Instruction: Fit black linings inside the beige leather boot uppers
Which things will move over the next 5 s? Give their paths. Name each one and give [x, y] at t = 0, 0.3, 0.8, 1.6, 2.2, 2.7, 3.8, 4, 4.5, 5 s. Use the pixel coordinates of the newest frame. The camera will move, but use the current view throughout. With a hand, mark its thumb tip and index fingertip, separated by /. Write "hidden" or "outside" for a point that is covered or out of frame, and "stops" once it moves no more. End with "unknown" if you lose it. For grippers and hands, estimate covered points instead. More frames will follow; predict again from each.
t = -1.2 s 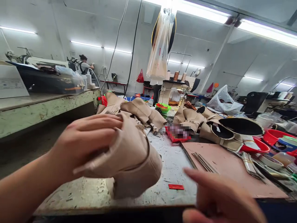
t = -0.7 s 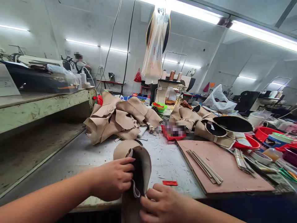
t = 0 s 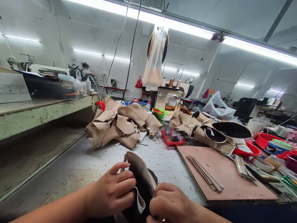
beige leather boot upper with black lining: [139, 186] [136, 187] [134, 187] [131, 190] [133, 191] [133, 191] [133, 189] [133, 188] [132, 191] [134, 194]
left hand: [133, 189]/[128, 197] [132, 191]/[132, 199] [126, 184]/[127, 188] [122, 190]/[122, 195] [124, 195]/[123, 195] [126, 193]/[126, 190] [118, 194]/[131, 187] [120, 197]/[129, 193] [116, 201]/[115, 210] [121, 197]/[117, 203]
right hand: [151, 212]/[157, 222] outside/[152, 222] [139, 215]/[151, 212] [138, 205]/[143, 207] [143, 201]/[148, 197] [145, 184]/[148, 189] [147, 178]/[150, 182] [144, 181]/[150, 184] [139, 188]/[146, 190] [137, 196]/[144, 198]

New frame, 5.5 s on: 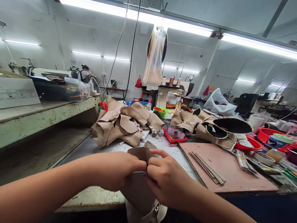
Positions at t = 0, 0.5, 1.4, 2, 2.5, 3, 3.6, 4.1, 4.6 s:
beige leather boot upper with black lining: [142, 185] [144, 189] [131, 175] [130, 175] [132, 177] [130, 188] [134, 188] [147, 176] [145, 175]
left hand: [124, 180]/[138, 184] [118, 185]/[119, 183] [114, 196]/[109, 201] [117, 199]/[111, 204] [114, 195]/[114, 194] [106, 193]/[120, 190] [125, 174]/[124, 175] [141, 161]/[141, 163] unknown
right hand: [145, 178]/[149, 187] [152, 185]/[155, 183] [142, 191]/[142, 195] [142, 183]/[142, 192] [142, 188]/[147, 191] [144, 176]/[149, 182] [152, 175]/[158, 178] [154, 162]/[158, 166] [153, 160]/[160, 164]

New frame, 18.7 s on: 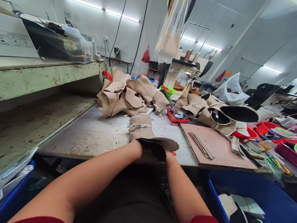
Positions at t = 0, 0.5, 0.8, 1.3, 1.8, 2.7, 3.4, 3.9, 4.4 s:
beige leather boot upper with black lining: hidden [147, 136] [148, 136] [145, 135] [143, 131] [143, 131] [144, 134] [144, 139] [144, 137]

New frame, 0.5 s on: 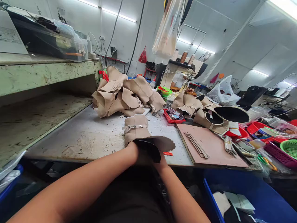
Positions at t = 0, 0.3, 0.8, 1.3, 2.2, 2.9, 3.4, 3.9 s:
beige leather boot upper with black lining: [144, 138] [144, 138] [142, 136] [140, 132] [140, 133] [140, 136] [140, 141] [140, 139]
right hand: [148, 151]/[146, 142] [149, 155]/[148, 145] [144, 148]/[142, 147] [145, 122]/[146, 122] [138, 126]/[134, 125] [151, 118]/[148, 117] [159, 138]/[151, 126] [168, 131]/[149, 131]

